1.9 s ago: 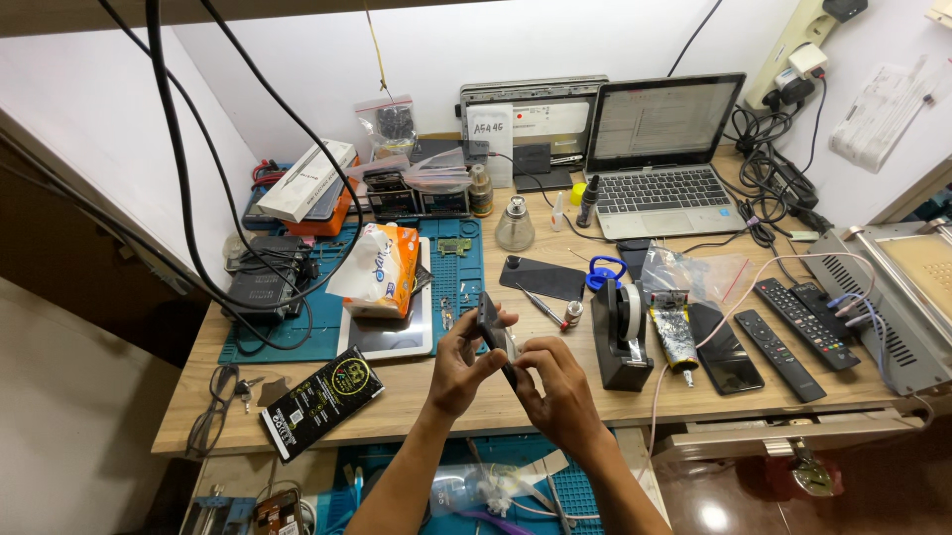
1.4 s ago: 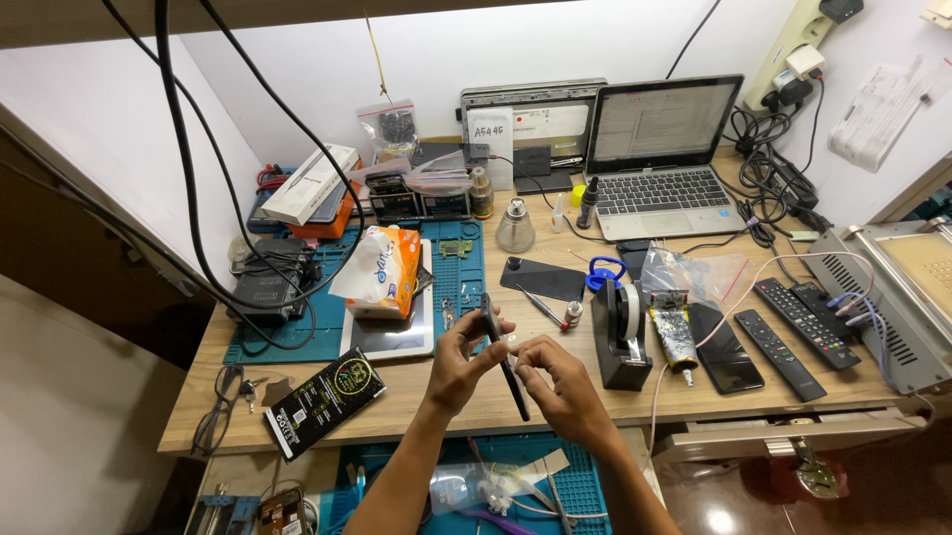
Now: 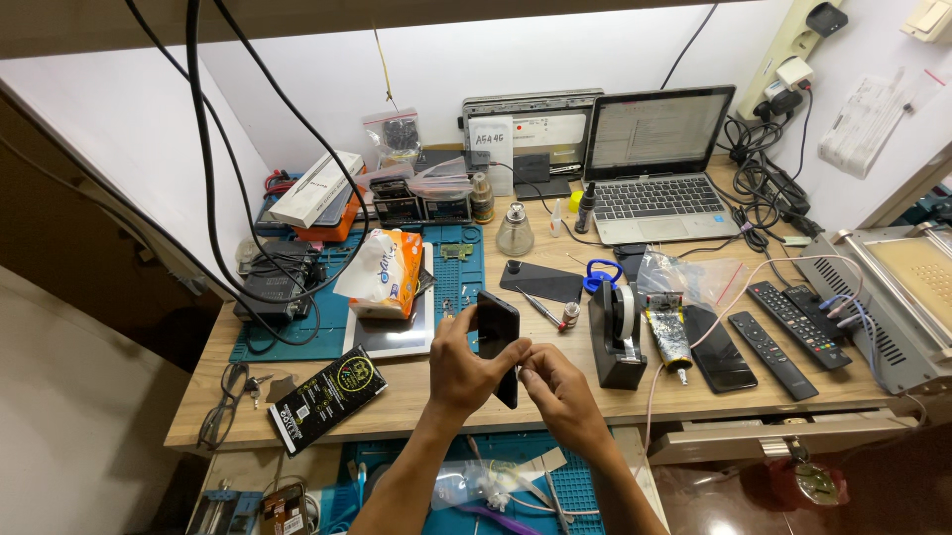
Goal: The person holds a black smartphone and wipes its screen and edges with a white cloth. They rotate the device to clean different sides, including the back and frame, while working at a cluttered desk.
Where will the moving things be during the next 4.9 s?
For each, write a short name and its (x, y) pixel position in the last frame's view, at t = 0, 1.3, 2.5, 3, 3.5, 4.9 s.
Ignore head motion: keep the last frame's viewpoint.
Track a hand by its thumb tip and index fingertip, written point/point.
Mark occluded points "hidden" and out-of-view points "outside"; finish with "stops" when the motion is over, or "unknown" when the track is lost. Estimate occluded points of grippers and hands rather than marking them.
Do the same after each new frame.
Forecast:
black smartphone: (498, 346) (522, 398) (527, 354) (520, 352) (500, 355) (497, 346)
left hand: (525, 340)/(491, 312) (553, 411)/(555, 391) (478, 367)/(545, 335) (492, 375)/(502, 390) (474, 377)/(523, 370) (473, 365)/(520, 340)
right hand: (523, 371)/(525, 381) (593, 388)/(526, 392) (576, 379)/(510, 375) (566, 373)/(498, 373) (547, 375)/(500, 364) (533, 393)/(539, 372)

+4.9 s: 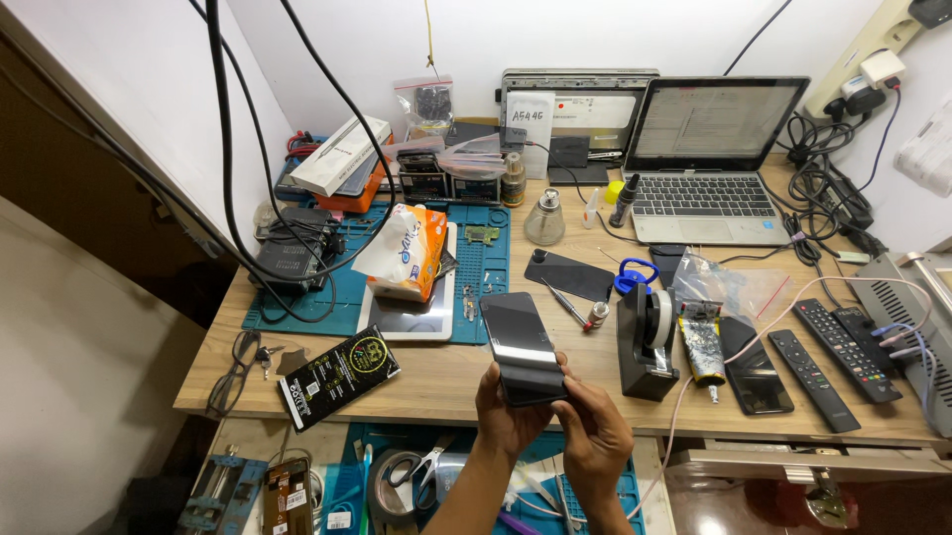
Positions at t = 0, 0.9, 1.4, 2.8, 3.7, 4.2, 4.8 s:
black smartphone: (522, 348) (528, 352) (529, 355) (529, 359) (526, 356) (550, 301) (546, 301)
left hand: (495, 366)/(547, 343) (489, 368)/(557, 351) (493, 370)/(559, 354) (496, 382)/(557, 355) (486, 375)/(556, 351) (507, 315)/(579, 298) (505, 315)/(576, 299)
right hand: (556, 402)/(565, 382) (547, 413)/(571, 394) (555, 411)/(570, 394) (544, 433)/(577, 406) (534, 424)/(564, 407) (554, 359)/(586, 342) (553, 360)/(590, 339)

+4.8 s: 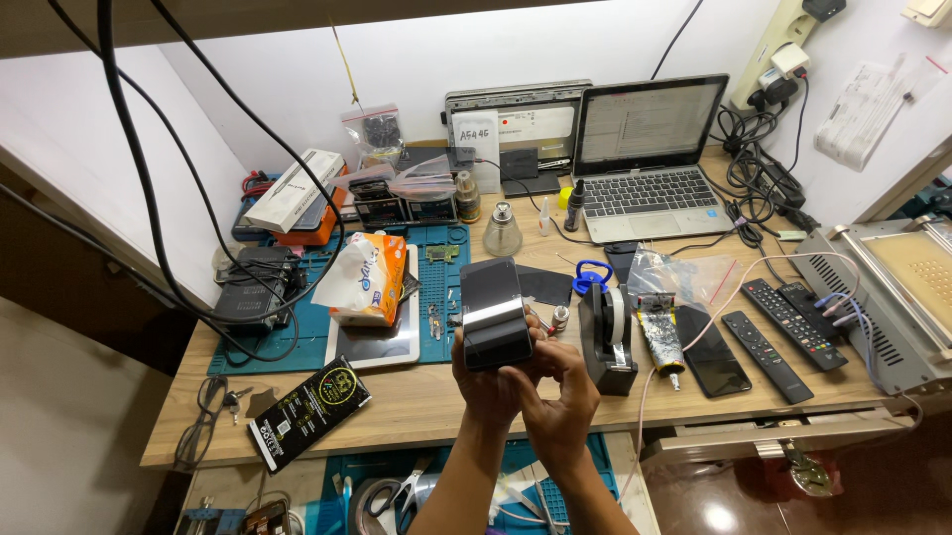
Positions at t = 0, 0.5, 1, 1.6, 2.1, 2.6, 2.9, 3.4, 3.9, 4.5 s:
black smartphone: (494, 314) (494, 316) (493, 319) (499, 319) (493, 320) (493, 322) (493, 323) (490, 325) (475, 360) (497, 429)
left hand: (457, 331)/(524, 308) (457, 336)/(522, 310) (454, 340)/(521, 312) (467, 339)/(525, 313) (475, 344)/(517, 310) (480, 350)/(515, 310) (481, 351)/(519, 312) (475, 355)/(515, 321) (477, 403)/(492, 342) (395, 348)/(483, 392)
right hand: (506, 369)/(538, 345) (505, 372)/(542, 352) (502, 377)/(537, 354) (522, 373)/(546, 345) (500, 381)/(554, 328) (505, 379)/(568, 320) (505, 380)/(570, 324) (501, 388)/(578, 333) (511, 421)/(593, 352) (550, 477)/(586, 368)

